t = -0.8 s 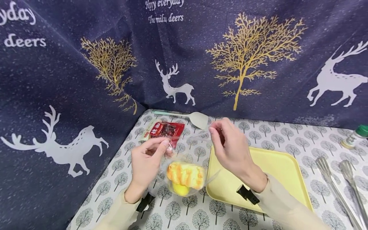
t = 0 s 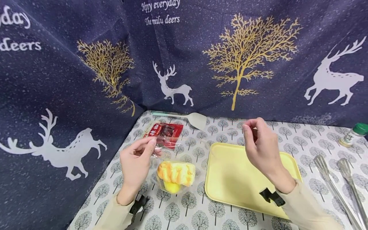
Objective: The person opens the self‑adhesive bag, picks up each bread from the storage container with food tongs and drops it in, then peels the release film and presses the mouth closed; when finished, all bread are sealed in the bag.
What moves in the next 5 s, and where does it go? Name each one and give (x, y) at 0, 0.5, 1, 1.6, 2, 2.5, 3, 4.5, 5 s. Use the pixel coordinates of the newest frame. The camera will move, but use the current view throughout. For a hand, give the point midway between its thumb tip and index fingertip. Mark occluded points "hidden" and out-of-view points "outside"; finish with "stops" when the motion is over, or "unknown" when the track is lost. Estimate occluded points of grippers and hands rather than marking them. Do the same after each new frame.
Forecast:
thin translucent release film strip: (214, 135) (233, 136) (242, 141) (252, 164) (259, 171) stops
left hand: (154, 140) (150, 138) (149, 138) (150, 137) (150, 137) (150, 137) (149, 137) (148, 145) (146, 152)
right hand: (245, 127) (263, 129) (275, 135) (277, 147) (275, 152) (240, 150) (200, 154) (201, 151) (206, 153)

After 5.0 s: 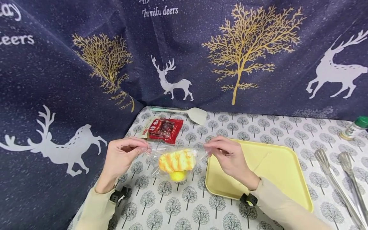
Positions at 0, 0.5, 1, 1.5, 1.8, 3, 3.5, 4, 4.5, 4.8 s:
clear self-adhesive bag of bread: (177, 162) (177, 163) (177, 163) (177, 164) (179, 166) (180, 177) (177, 173) (177, 169) (177, 182) (176, 181)
left hand: (145, 148) (144, 148) (150, 150) (158, 147) (170, 157) (177, 166) (168, 165) (154, 166) (149, 172) (152, 165)
right hand: (206, 149) (209, 151) (206, 155) (200, 150) (200, 151) (185, 168) (196, 165) (199, 160) (202, 167) (200, 166)

